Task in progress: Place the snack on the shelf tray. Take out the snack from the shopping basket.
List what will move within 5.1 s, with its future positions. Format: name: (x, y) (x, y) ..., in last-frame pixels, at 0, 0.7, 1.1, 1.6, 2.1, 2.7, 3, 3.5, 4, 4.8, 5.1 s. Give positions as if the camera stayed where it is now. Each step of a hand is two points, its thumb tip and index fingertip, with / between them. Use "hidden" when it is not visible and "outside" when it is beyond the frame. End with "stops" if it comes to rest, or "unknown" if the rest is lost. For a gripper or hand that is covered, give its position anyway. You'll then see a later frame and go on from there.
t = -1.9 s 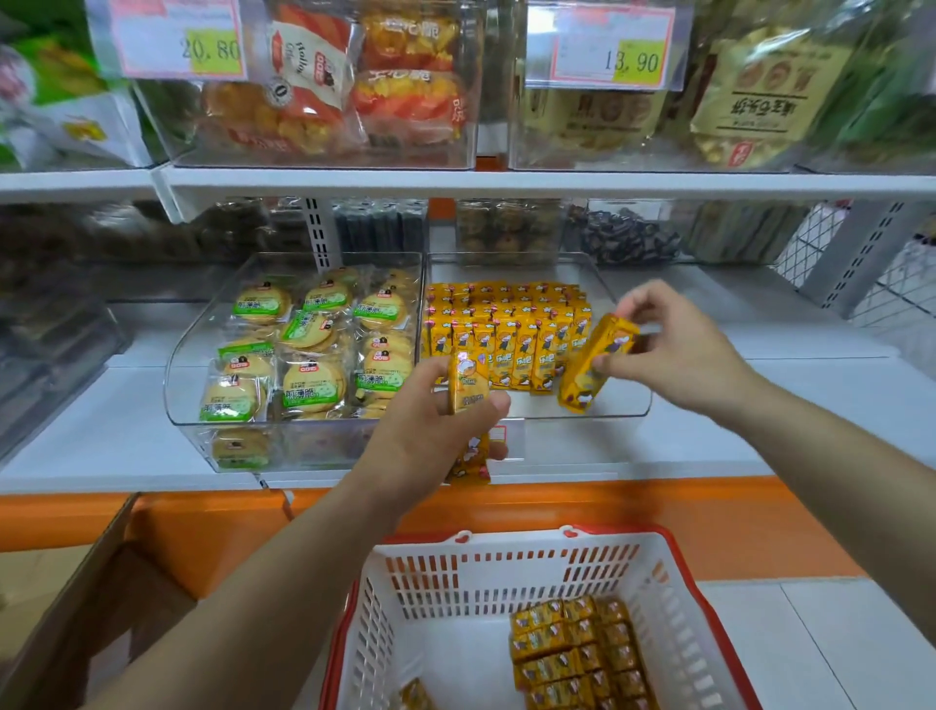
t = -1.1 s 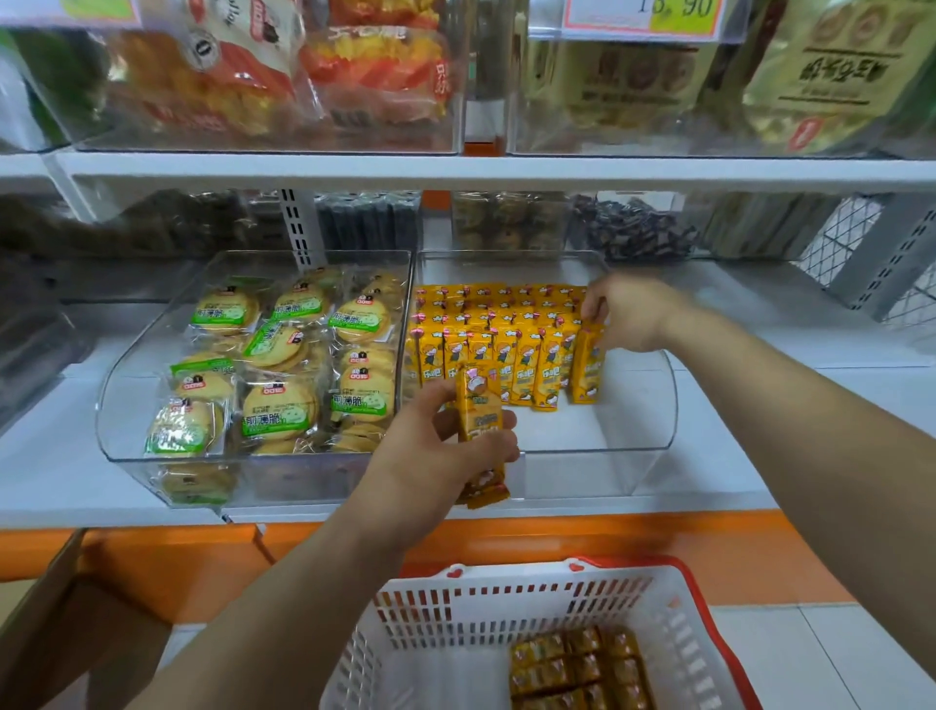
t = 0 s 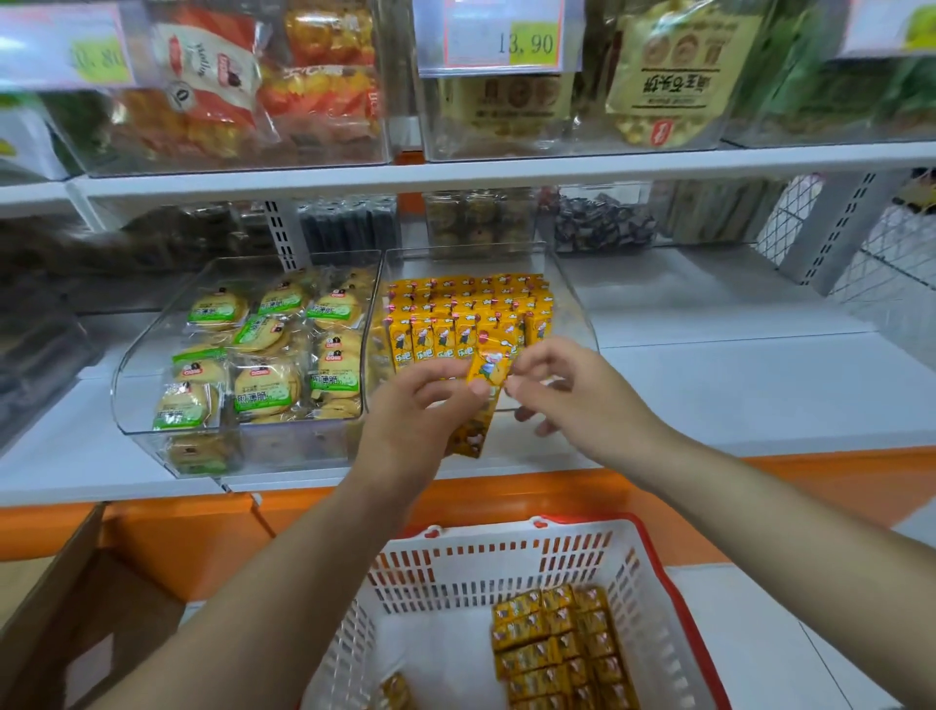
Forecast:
yellow snack packet: (484, 392) (532, 329) (525, 327) (524, 345) stops
yellow snack packet: hidden hidden hidden hidden hidden hidden hidden hidden (518, 631) (506, 641) (497, 645)
yellow snack packet: hidden hidden hidden hidden hidden hidden hidden hidden (516, 607) (496, 620) (485, 624)
left hand: (487, 380)/(472, 362) (501, 338)/(493, 299) (504, 339)/(505, 308) (503, 336)/(502, 304) (519, 372)/(529, 287) (542, 360)/(547, 280) (558, 340)/(548, 280) (472, 602)/(470, 575) (504, 661)/(487, 624) (509, 658)/(485, 618) (500, 660)/(472, 621)
right hand: (505, 375)/(502, 367) (541, 320)/(525, 296) (526, 315)/(513, 293) (516, 329)/(514, 306) (553, 368)/(560, 297) (555, 372)/(567, 283) (551, 366)/(575, 292) (534, 569)/(535, 544) (528, 656)/(550, 615) (519, 686)/(538, 654) (511, 679)/(524, 647)

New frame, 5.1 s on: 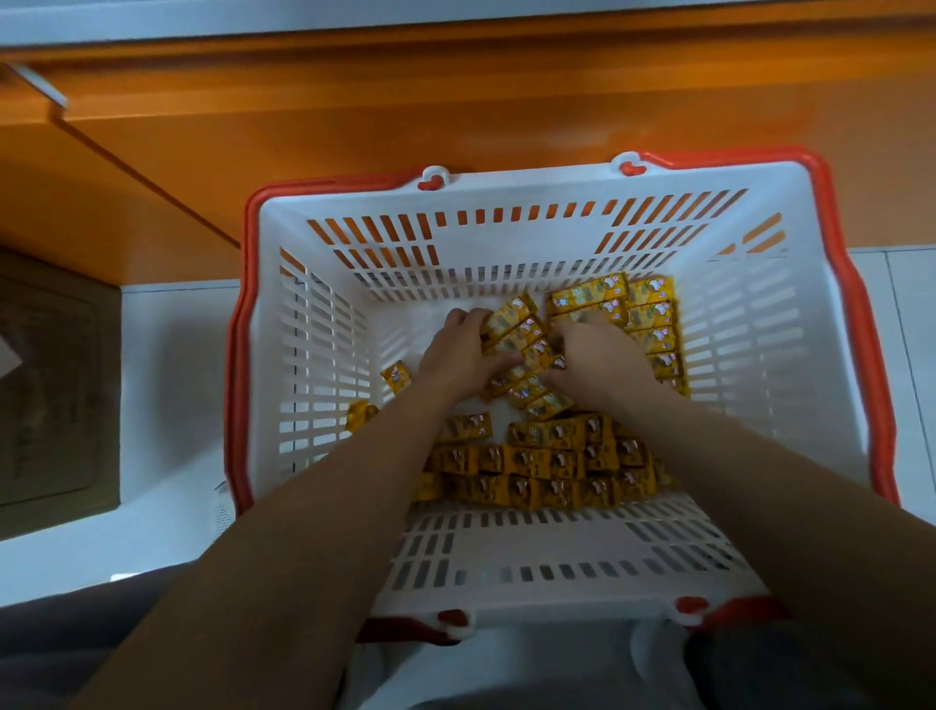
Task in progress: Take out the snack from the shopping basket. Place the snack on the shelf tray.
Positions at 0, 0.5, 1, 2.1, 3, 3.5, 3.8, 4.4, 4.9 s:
yellow snack packet: hidden (541, 387) (607, 345) hidden hidden outside outside outside outside
yellow snack packet: hidden (516, 370) (592, 308) hidden hidden hidden hidden hidden hidden
yellow snack packet: (519, 338) (500, 345) (496, 343) hidden hidden hidden hidden hidden hidden
yellow snack packet: (506, 316) (484, 321) (473, 309) hidden hidden hidden hidden hidden hidden
left hand: (521, 353)/(487, 312) (509, 358)/(480, 335) (511, 356)/(476, 341) unknown
right hand: (537, 373)/(554, 341) (521, 360)/(531, 334) (611, 298)/(601, 269) unknown

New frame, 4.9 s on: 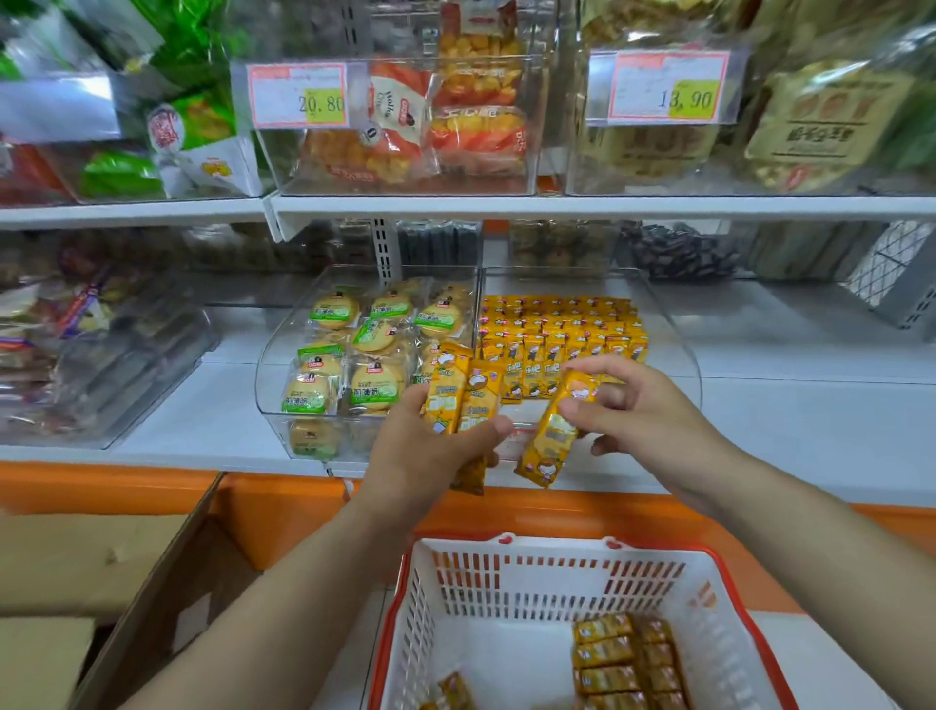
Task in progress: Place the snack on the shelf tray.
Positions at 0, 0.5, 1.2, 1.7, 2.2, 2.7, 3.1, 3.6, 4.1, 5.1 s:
yellow snack packet: (557, 427) (545, 354) (517, 380) stops
yellow snack packet: (478, 413) (416, 391) (424, 394) (433, 395) (440, 388) (552, 426) (536, 437) (572, 363) (535, 380) (537, 378)
yellow snack packet: (446, 391) (386, 374) (398, 374) (407, 375) (412, 370) (483, 414) (486, 396) (445, 376) (431, 374) (504, 410)
left hand: (511, 422)/(460, 396) (439, 399)/(409, 373) (442, 401)/(413, 372) (451, 400)/(420, 371) (457, 392)/(436, 372) (507, 432)/(507, 408) (515, 412)/(507, 392) (459, 393)/(460, 382) (442, 387)/(431, 367) (526, 422)/(503, 391)
right hand: (557, 402)/(557, 366) (536, 361)/(543, 324) (503, 393)/(511, 338) (505, 388)/(508, 335) (504, 345)/(514, 325) (560, 408)/(557, 397) (522, 458)/(529, 379) (556, 376)/(582, 324) (535, 386)/(534, 350) (538, 441)/(547, 429)

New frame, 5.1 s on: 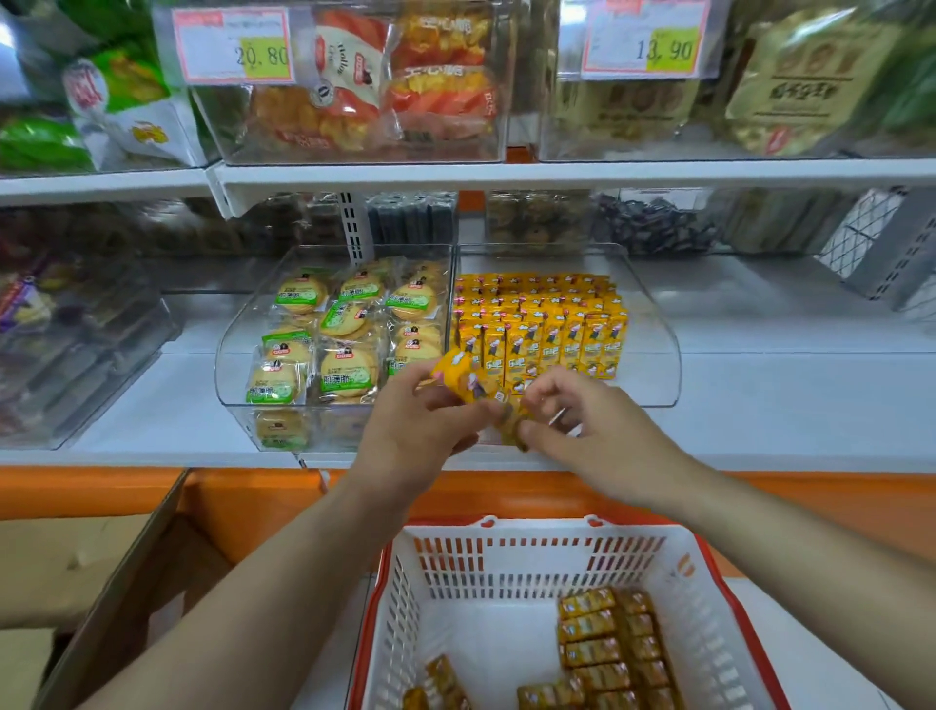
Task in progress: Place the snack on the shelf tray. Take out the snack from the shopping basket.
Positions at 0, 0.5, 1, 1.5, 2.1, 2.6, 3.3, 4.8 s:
yellow snack packet: (480, 392) (512, 407) (536, 356) stops
yellow snack packet: hidden hidden hidden hidden (592, 653) (592, 653) (586, 648) (573, 644)
yellow snack packet: hidden hidden hidden hidden (589, 628) (589, 628) (585, 623) (565, 615)
yellow snack packet: hidden hidden hidden hidden (585, 602) (585, 602) (585, 602) (536, 614)
yellow snack packet: hidden hidden hidden hidden outside (560, 691) (553, 610) (503, 613)
left hand: (502, 404)/(478, 373) (516, 410)/(509, 384) (476, 414)/(434, 385) (485, 407)/(444, 385) (522, 613)/(509, 583) (549, 683)/(536, 653) (560, 629)/(548, 605) (525, 632)/(517, 641)
right hand: (515, 423)/(525, 410) (522, 382)/(517, 345) (538, 343)/(536, 319) (539, 346)/(549, 308) (607, 578)/(602, 568) (594, 622)/(604, 586) (591, 635)/(605, 592) (573, 606)/(570, 585)

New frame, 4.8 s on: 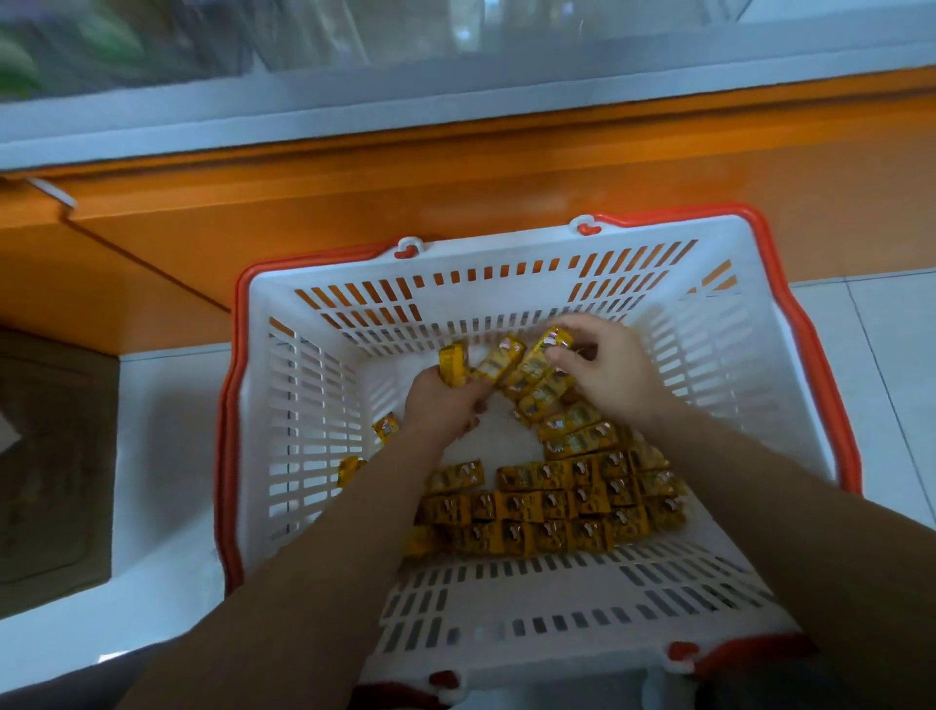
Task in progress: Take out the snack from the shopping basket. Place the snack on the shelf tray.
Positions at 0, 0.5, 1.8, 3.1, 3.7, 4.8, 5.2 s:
yellow snack packet: (546, 392) (619, 425) hidden hidden hidden outside outside
yellow snack packet: (535, 362) (563, 370) hidden (407, 243) hidden hidden hidden
yellow snack packet: (497, 362) (516, 387) hidden (314, 587) hidden hidden hidden
yellow snack packet: (455, 366) (455, 394) hidden hidden hidden hidden hidden
left hand: (485, 381)/(477, 391) (520, 393)/(516, 401) unknown
right hand: (547, 346)/(545, 322) (569, 282)/(563, 303) unknown

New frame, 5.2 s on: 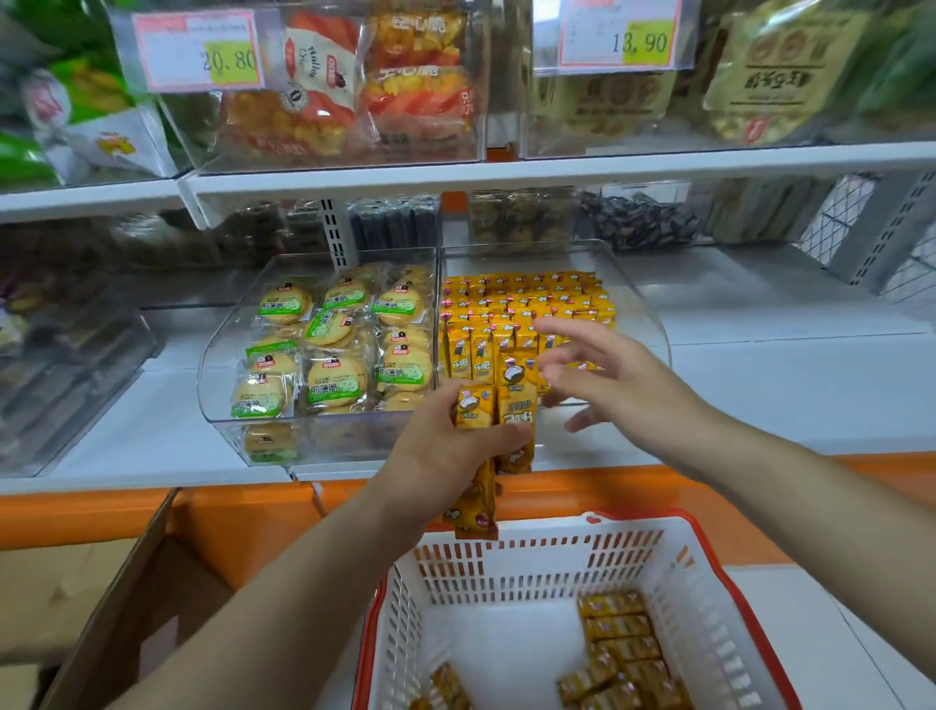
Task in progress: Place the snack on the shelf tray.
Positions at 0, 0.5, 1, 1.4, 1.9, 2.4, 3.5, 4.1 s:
yellow snack packet: (516, 410) (563, 369) (536, 425) (580, 342) (567, 354) stops
yellow snack packet: (475, 490) (478, 502) (479, 497) (448, 463) (438, 458) (488, 454) (566, 396) (612, 336)
yellow snack packet: (472, 435) (461, 441) (474, 434) (455, 407) (445, 400) (472, 404) (487, 445) (480, 400)
left hand: (531, 423)/(516, 396) (513, 403)/(495, 399) (531, 409)/(514, 395) (481, 370)/(480, 369) (470, 366)/(469, 362) (499, 364)/(495, 364) (522, 408)/(515, 386) (509, 369)/(502, 346)
right hand: (544, 365)/(529, 322) (590, 368)/(617, 367) (527, 446)/(529, 356) (582, 341)/(604, 302) (577, 355)/(569, 327) (548, 409)/(544, 382) (589, 374)/(587, 350) (606, 325)/(609, 301)

